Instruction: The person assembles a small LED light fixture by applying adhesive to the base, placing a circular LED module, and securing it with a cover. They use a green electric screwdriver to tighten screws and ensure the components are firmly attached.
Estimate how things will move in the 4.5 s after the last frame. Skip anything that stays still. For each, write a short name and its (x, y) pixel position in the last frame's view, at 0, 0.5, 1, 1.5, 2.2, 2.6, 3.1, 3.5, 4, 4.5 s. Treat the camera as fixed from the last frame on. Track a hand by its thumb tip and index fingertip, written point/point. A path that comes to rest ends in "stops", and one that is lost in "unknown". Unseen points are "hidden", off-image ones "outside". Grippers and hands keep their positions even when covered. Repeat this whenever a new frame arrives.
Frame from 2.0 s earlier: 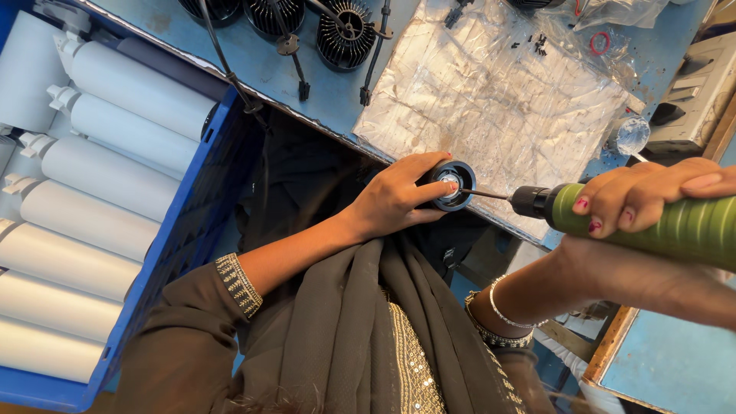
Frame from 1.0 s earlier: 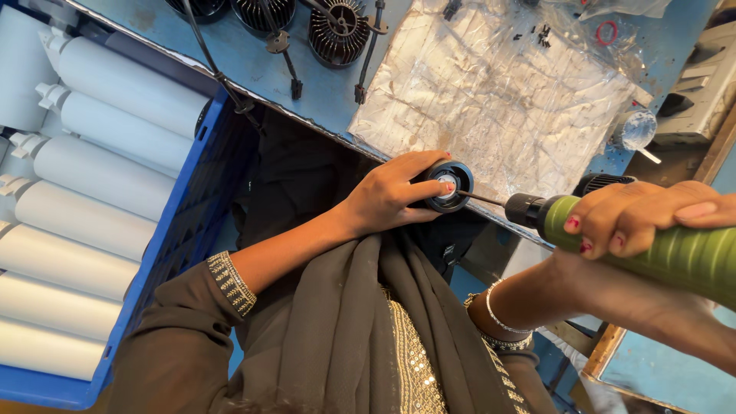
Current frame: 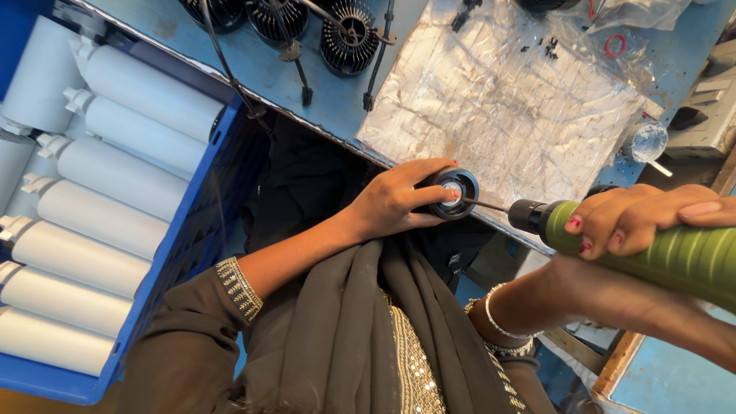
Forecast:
green electric screwdriver: (633, 239) (678, 222) outside stops
left hand: (440, 216)/(453, 192) (441, 215)/(451, 191) (437, 219)/(449, 193) (437, 217)/(449, 193) (436, 218)/(446, 193) (440, 217)/(457, 189) (437, 216)/(460, 187) (438, 215)/(458, 186) (442, 217)/(462, 187) (448, 203)/(460, 180)
right hand: outside/(699, 239) outside unknown

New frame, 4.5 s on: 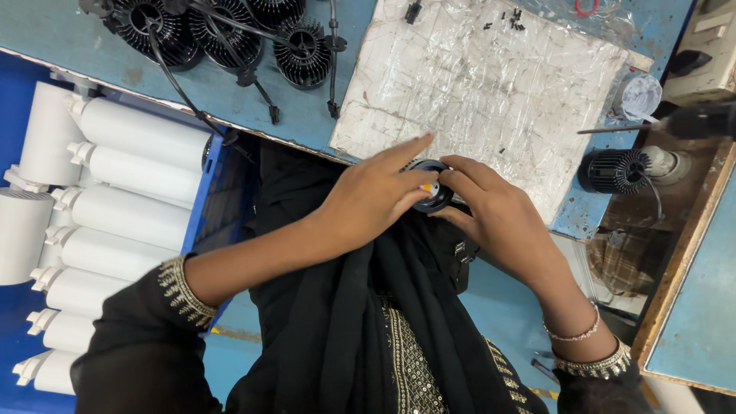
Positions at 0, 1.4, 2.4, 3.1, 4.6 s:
left hand: (423, 200)/(431, 175) (427, 190)/(443, 172) (428, 192)/(437, 177) (417, 189)/(419, 166) (407, 210)/(427, 191)
right hand: (438, 216)/(440, 173) (418, 210)/(454, 166) (438, 215)/(440, 191) (437, 212)/(440, 186) (440, 216)/(463, 175)

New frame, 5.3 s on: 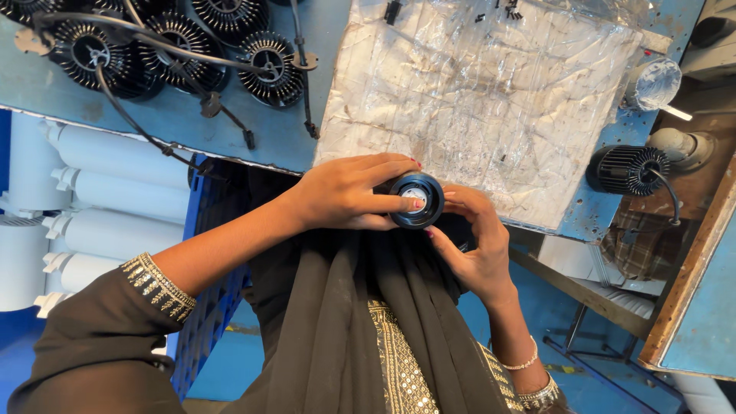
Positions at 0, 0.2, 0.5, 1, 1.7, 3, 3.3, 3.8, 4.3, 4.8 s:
tiny black screw: (503, 158) (503, 158) (503, 158) (503, 158) (503, 158) (412, 210) (414, 209) (422, 213) hidden hidden
right hand: (427, 228)/(448, 193) (471, 205)/(480, 186) (502, 184)/(506, 171) (493, 184)/(498, 175) (501, 172)/(508, 165) (416, 217)/(431, 210) (424, 216)/(432, 213) (431, 216)/(434, 209) (414, 217)/(427, 219) (413, 229)/(417, 212)

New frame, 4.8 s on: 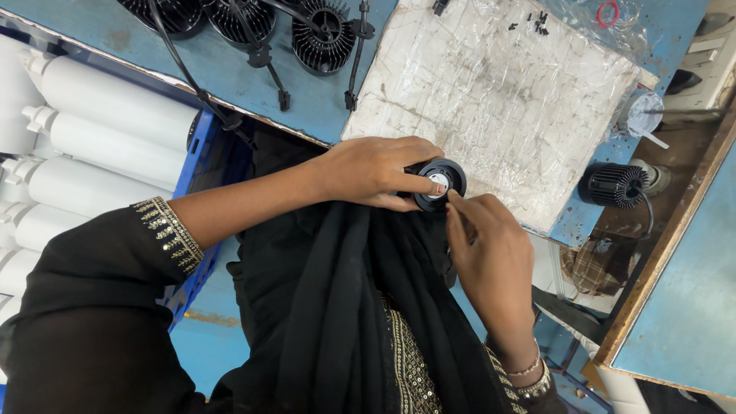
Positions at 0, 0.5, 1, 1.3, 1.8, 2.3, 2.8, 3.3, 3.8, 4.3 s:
green electric screwdriver: (699, 112) (699, 112) (699, 112) (699, 112) (699, 112) (699, 112) outside (673, 256) (627, 269) (622, 263)
right hand: (449, 210)/(452, 196) (467, 223)/(460, 198) (454, 224)/(448, 200) (469, 202)/(459, 180) (463, 194)/(456, 180) (553, 191)/(546, 172) outside outside outside/(677, 263) outside/(659, 257)

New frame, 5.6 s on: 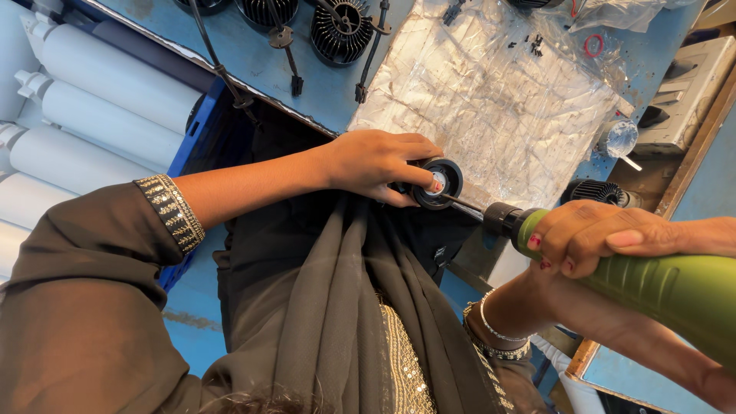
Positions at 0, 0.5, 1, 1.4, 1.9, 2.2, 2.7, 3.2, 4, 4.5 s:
black round LED light housing: (437, 184) (436, 183) (438, 186) (440, 186) (437, 183) (456, 185) (551, 137) (573, 153) stops
green electric screwdriver: (615, 262) (618, 263) (624, 288) (651, 283) (646, 251) (684, 239) outside outside outside outside
left hand: (410, 205)/(430, 188) (410, 203)/(432, 187) (411, 201)/(430, 184) (412, 197)/(428, 178) (410, 196)/(433, 176) (437, 198)/(448, 161) (483, 137)/(538, 81) (525, 25)/(525, 18) (554, 90)/(570, 76) (540, 137)/(587, 110)
right hand: outside/(604, 238) (727, 407)/(611, 228) (710, 402)/(602, 243) outside/(610, 230) outside/(639, 203) outside/(723, 239) outside outside outside outside

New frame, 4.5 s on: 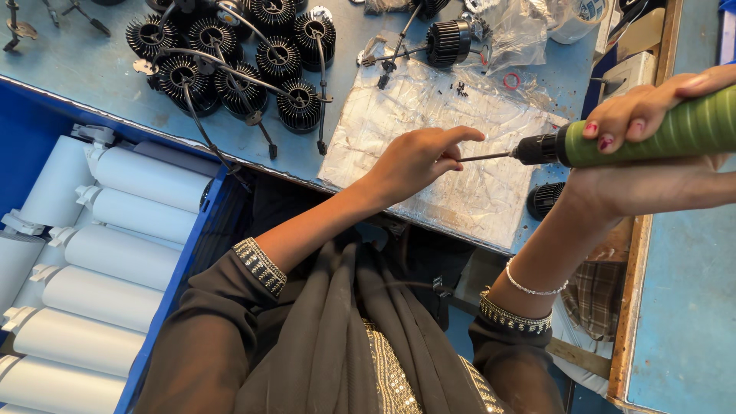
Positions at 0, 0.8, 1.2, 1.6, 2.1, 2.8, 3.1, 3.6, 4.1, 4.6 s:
black round LED light housing: (444, 159) (444, 159) (444, 159) (444, 159) (435, 158) (432, 160) (432, 160) (430, 160) stops
green electric screwdriver: (633, 136) (638, 130) (635, 96) (627, 96) (618, 96) (609, 90) (606, 87) (602, 87) (590, 83) (585, 90)
left hand: (462, 168)/(480, 137) (465, 158)/(497, 125) (445, 148)/(489, 118) (435, 154)/(477, 122) (438, 183)/(437, 152) (435, 195)/(434, 161) stops
right hand: outside/(675, 107) outside/(687, 93) outside/(625, 80) (730, 141)/(609, 81) (709, 137)/(593, 83) (704, 127)/(587, 77) (701, 127)/(584, 79) (694, 124)/(580, 78) (678, 126)/(567, 77) (676, 125)/(571, 78)

